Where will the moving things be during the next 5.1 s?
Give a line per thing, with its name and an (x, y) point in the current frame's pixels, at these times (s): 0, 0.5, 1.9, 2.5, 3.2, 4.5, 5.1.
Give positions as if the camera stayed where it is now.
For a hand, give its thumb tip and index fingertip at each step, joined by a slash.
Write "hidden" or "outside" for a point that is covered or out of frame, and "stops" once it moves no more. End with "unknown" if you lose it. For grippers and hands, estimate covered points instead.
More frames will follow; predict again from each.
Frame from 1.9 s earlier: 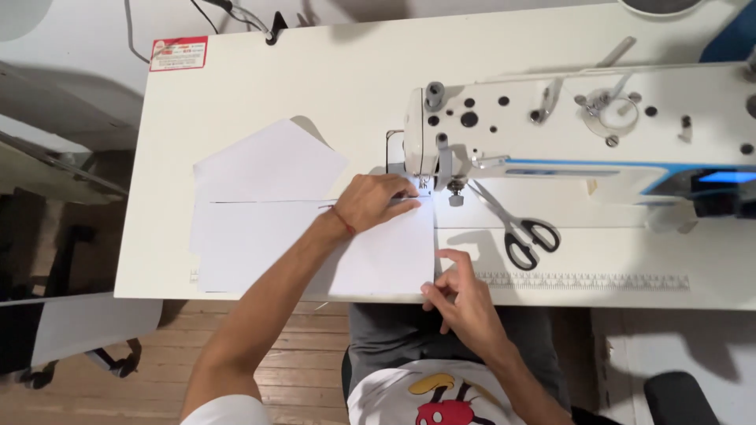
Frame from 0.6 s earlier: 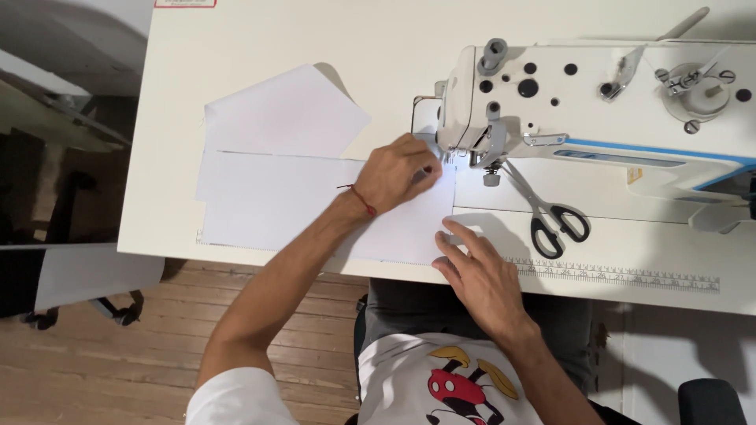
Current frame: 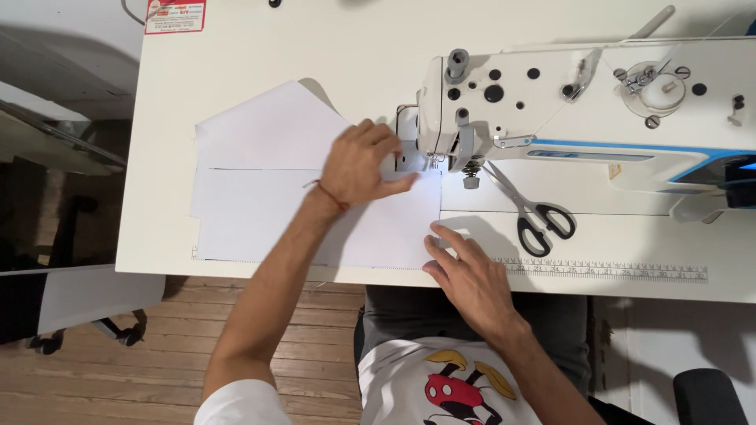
long white fabric panel with black layer: (319, 218) (321, 218) (320, 208) stops
left hand: (415, 177)/(397, 160) (432, 179)/(422, 175) (432, 216)/(431, 183) (432, 211)/(431, 178) (433, 211)/(433, 175) (428, 214)/(430, 177) (428, 213)/(431, 178)
right hand: (424, 267)/(425, 242) (425, 268)/(426, 241) (427, 258)/(426, 231) (428, 253)/(427, 227) (427, 254)/(424, 226) (628, 226)/(636, 216) (621, 222)/(629, 224)

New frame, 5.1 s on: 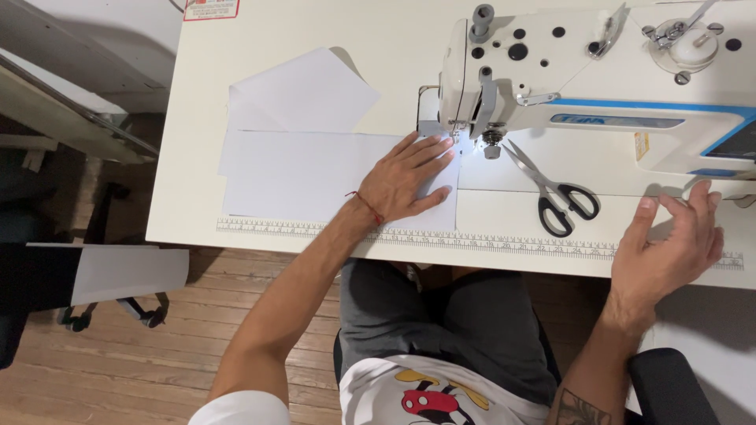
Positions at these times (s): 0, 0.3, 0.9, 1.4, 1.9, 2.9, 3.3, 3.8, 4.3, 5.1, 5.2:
long white fabric panel with black layer: (343, 179) (342, 180) (345, 173) (348, 162) (349, 151) (350, 130) (352, 124) (355, 112) (352, 105) stops
left hand: (449, 189)/(453, 155) (449, 189)/(454, 155) (453, 185)/(454, 150) (455, 176)/(453, 141) (456, 165)/(447, 134) (454, 171)/(461, 121) (449, 170)/(458, 114) (445, 160)/(463, 108) (443, 150)/(463, 88) (443, 144)/(461, 85) (443, 144)/(462, 86)
right hand: (650, 201)/(658, 204) (643, 203)/(668, 196) (447, 240)/(446, 219) (447, 227)/(448, 208) (447, 218)/(450, 197) (448, 198)/(454, 176) (451, 194)/(457, 169) (542, 209)/(550, 191) (647, 208)/(702, 190) (645, 208)/(683, 191) (641, 207)/(695, 189)

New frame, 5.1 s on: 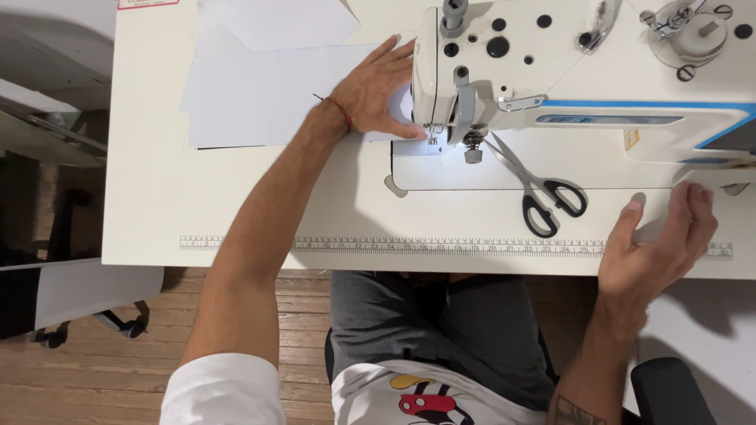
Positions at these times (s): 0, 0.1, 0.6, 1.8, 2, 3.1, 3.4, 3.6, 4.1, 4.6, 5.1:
long white fabric panel with black layer: (317, 94) (316, 95) (315, 95) (263, 139) (248, 157) (246, 188) (241, 185) (239, 183) (249, 185) (249, 185) (214, 199)
black-handled scissors: (536, 188) (536, 188) (536, 188) (461, 251) (410, 239) (353, 224) (324, 195) (296, 142) (359, 159) (552, 182) (502, 197)
left hand: (423, 137)/(440, 70) (423, 137)/(441, 70) (424, 132)/(440, 66) (342, 57)/(336, 49) (305, 69)/(302, 61) (286, 72)/(287, 79) (300, 61)/(295, 71) (303, 61)/(297, 69) (101, 155)/(96, 159) (111, 254)/(113, 296) (91, 255)/(93, 260)
right hand: (643, 201)/(685, 183) (639, 201)/(699, 181) (648, 204)/(702, 187) (467, 280)/(450, 253) (421, 257)/(398, 254) (372, 217)/(351, 243) (355, 192)/(320, 212) (331, 132)/(287, 160) (367, 175)/(357, 168) (554, 211)/(564, 175) (411, 232)/(400, 197)

